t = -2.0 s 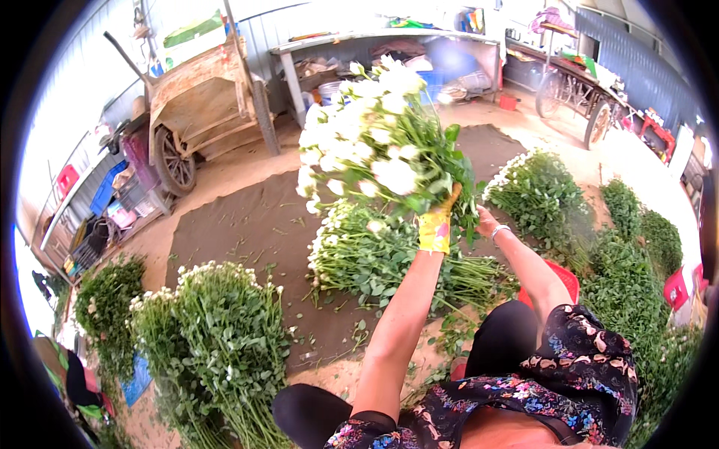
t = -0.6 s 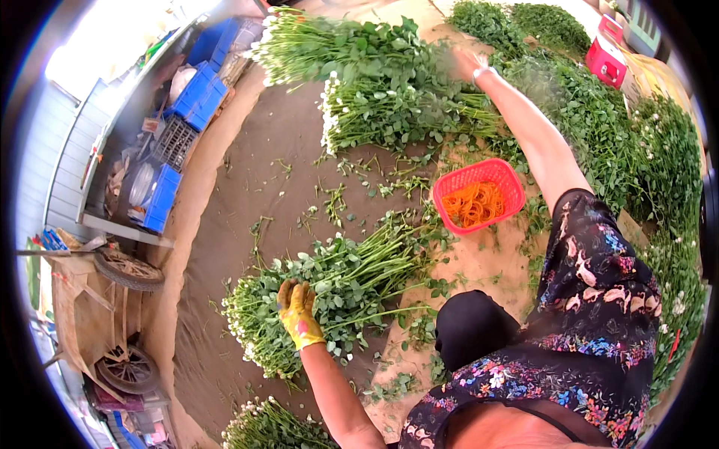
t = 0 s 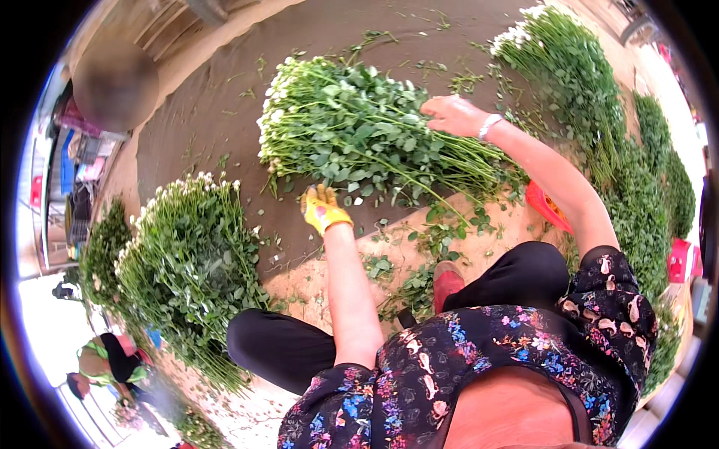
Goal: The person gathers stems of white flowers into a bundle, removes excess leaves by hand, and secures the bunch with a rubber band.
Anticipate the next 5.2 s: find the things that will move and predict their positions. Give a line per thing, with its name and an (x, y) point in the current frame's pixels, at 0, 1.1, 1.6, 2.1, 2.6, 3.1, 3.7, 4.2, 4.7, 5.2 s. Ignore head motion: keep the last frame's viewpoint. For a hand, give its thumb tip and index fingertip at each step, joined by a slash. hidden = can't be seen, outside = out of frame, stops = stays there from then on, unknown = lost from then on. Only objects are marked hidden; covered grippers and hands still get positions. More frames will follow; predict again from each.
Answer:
bunch of white roses: hidden hidden hidden (346, 60) (348, 177) (343, 198) (323, 194) (318, 202) (336, 201) (329, 208)
left hand: (311, 188)/(305, 189) (348, 192)/(351, 188) (349, 193)/(349, 190) (348, 176)/(348, 169) (352, 172)/(360, 178) (339, 188)/(348, 186) (324, 193)/(337, 180) (320, 188)/(333, 187) (329, 189)/(336, 188) (331, 193)/(329, 194)
right hand: (435, 122)/(431, 110) (372, 112)/(373, 98) (365, 113)/(363, 98) (367, 90)/(357, 82) (368, 199)/(372, 195) (376, 142)/(375, 132) (373, 195)/(366, 188) (359, 215)/(351, 196) (370, 218)/(366, 210) (366, 148)/(363, 141)

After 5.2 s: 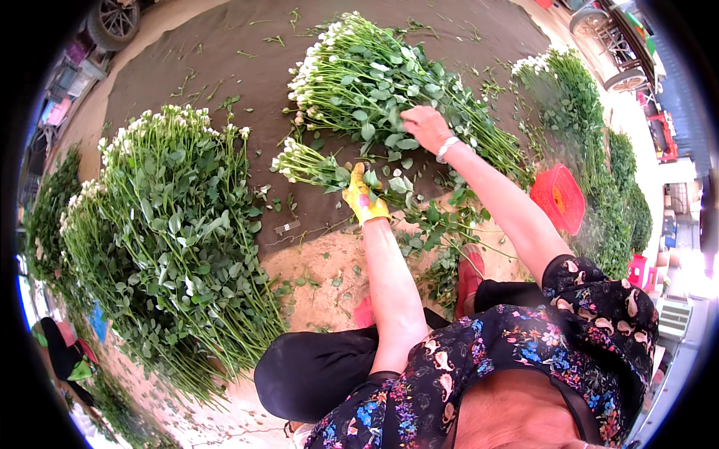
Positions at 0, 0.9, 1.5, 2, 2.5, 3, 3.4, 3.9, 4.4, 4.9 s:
bunch of white roses: (354, 182) (349, 172) (364, 175) (363, 183) (368, 169) (357, 158) (344, 162) (349, 164) (344, 184) (375, 169)
white rose stem: hidden hidden hidden (403, 67) (418, 49) (377, 109) (354, 112) hidden hidden hidden
left hand: (361, 164)/(355, 167) (354, 163)/(346, 147) (353, 155)/(353, 146) (351, 162)/(353, 159) (370, 153)/(365, 144) (365, 152)/(368, 145) (350, 154)/(359, 144) (348, 167)/(365, 139) (322, 162)/(336, 155) (370, 156)/(376, 156)
right hand: (406, 125)/(404, 117) (412, 123)/(406, 116) (413, 144)/(411, 141) (420, 81)/(422, 71) (459, 84)/(452, 68) (421, 140)/(414, 131) (406, 136)/(399, 127) (405, 167)/(396, 163) (392, 205)/(382, 159) (405, 211)/(408, 201)

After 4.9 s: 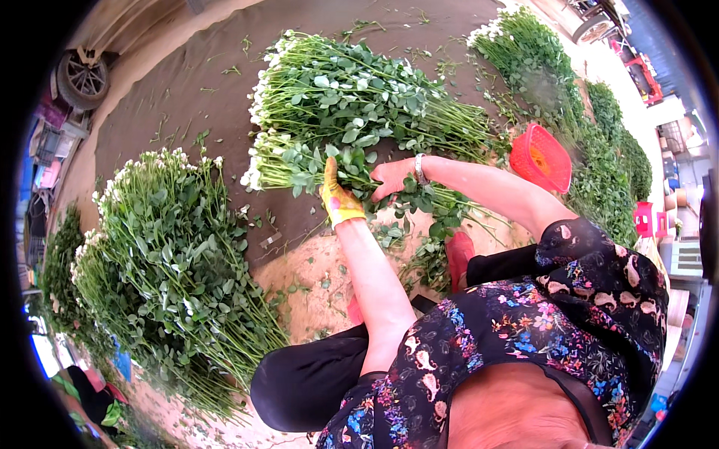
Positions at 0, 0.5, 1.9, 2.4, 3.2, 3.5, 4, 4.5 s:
bunch of white roses: (337, 171) (321, 193) (324, 189) (326, 167) (331, 180) (332, 182) (330, 191) (332, 161)
white rose stem: hidden hidden (339, 64) (358, 6) (393, 59) (373, 108) (356, 119) (366, 79)
left hand: (329, 159)/(337, 157) (315, 180)/(319, 177) (328, 177)/(329, 179) (327, 160)/(331, 161) (321, 160)/(325, 162) (325, 166)/(327, 169) (323, 173)/(329, 174) (334, 156)/(339, 148)
right hand: (372, 204)/(377, 194) (355, 134)/(353, 128) (346, 62)/(347, 56) (370, 23)/(370, 20) (393, 63)/(390, 70) (377, 112)/(377, 118) (364, 116)/(372, 122) (397, 108)/(390, 91)

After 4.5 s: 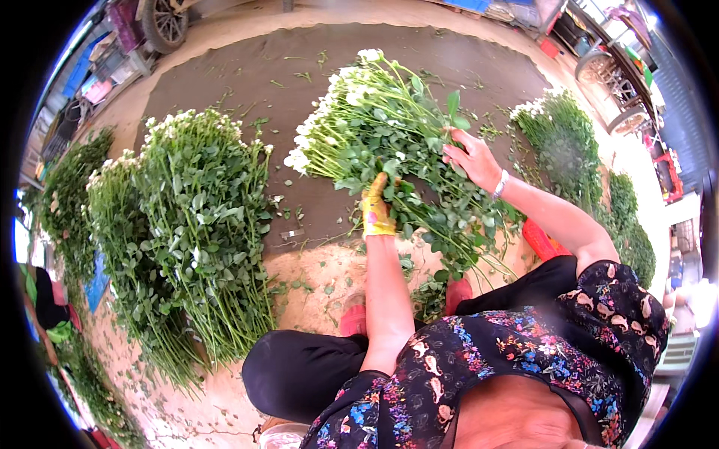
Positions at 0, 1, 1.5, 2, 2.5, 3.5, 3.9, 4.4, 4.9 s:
bunch of white roses: (376, 180) (379, 174) (359, 204) (357, 205) (365, 195) (365, 178) (369, 192) (371, 203) (361, 207)
white rose stem: hidden hidden hidden (411, 105) (411, 58) hidden hidden hidden hidden
left hand: (380, 175)/(385, 171) (394, 182)/(393, 161) (348, 188)/(358, 185) (355, 191)/(363, 190) (363, 183)/(370, 182) (361, 186)/(381, 171) (363, 179)/(370, 176) (360, 190)/(373, 179) (363, 190)/(369, 194)
right hand: (446, 148)/(442, 134) (410, 189)/(407, 186) (419, 141)/(423, 133) (425, 111)/(422, 105) (438, 60)/(427, 53) (424, 193)/(414, 180) (411, 206)/(406, 201) (409, 232)/(390, 211) (414, 156)/(417, 142)

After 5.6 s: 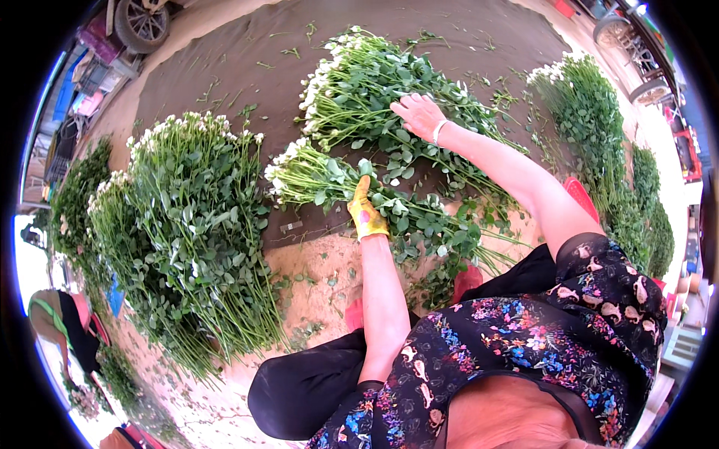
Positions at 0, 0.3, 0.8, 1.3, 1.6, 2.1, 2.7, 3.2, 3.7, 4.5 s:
bunch of white roses: (359, 193) (349, 196) (353, 193) (353, 194) (347, 189) (362, 161) (371, 143) (366, 136) (362, 161) (357, 202)
left hand: (365, 176)/(373, 179) (355, 179)/(361, 180) (357, 180)/(364, 180) (357, 182)/(365, 181) (353, 180)/(361, 179) (376, 190)/(388, 159) (410, 185)/(407, 153) (407, 178)/(407, 152) (368, 166)/(377, 144) (350, 194)/(363, 189)
right hand: (408, 123)/(402, 108) (405, 118)/(407, 107) (391, 133)/(398, 124) (391, 139)/(394, 124) (406, 119)/(405, 105) (428, 156)/(414, 142) (434, 147)/(415, 137) (431, 147)/(409, 146) (398, 169)/(392, 167) (430, 95)/(434, 79)

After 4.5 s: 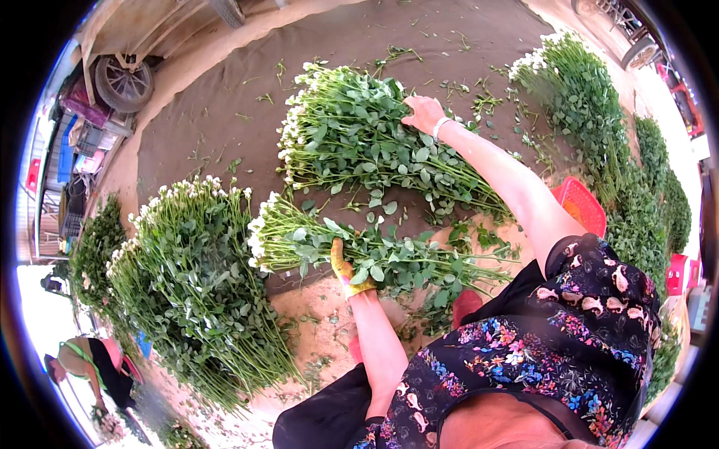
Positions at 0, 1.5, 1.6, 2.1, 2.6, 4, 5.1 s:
bunch of white roses: (343, 247) (345, 225) (341, 220) (342, 209) (347, 200) (360, 195) (328, 227)
white rose stem: (393, 107) (401, 4) (391, 34) (371, 154) hidden hidden hidden
left hand: (335, 241)/(347, 234) (339, 218)/(348, 203) (339, 215)/(347, 199) (348, 219)/(360, 194) (358, 203)/(360, 185) (359, 208)/(375, 196) (348, 225)/(351, 223)
right hand: (403, 120)/(404, 102) (448, 33)/(442, 1) (441, 64)/(442, 32) (424, 192)/(413, 164) (423, 216)/(391, 200) (412, 260)/(402, 243) (435, 126)/(435, 125)

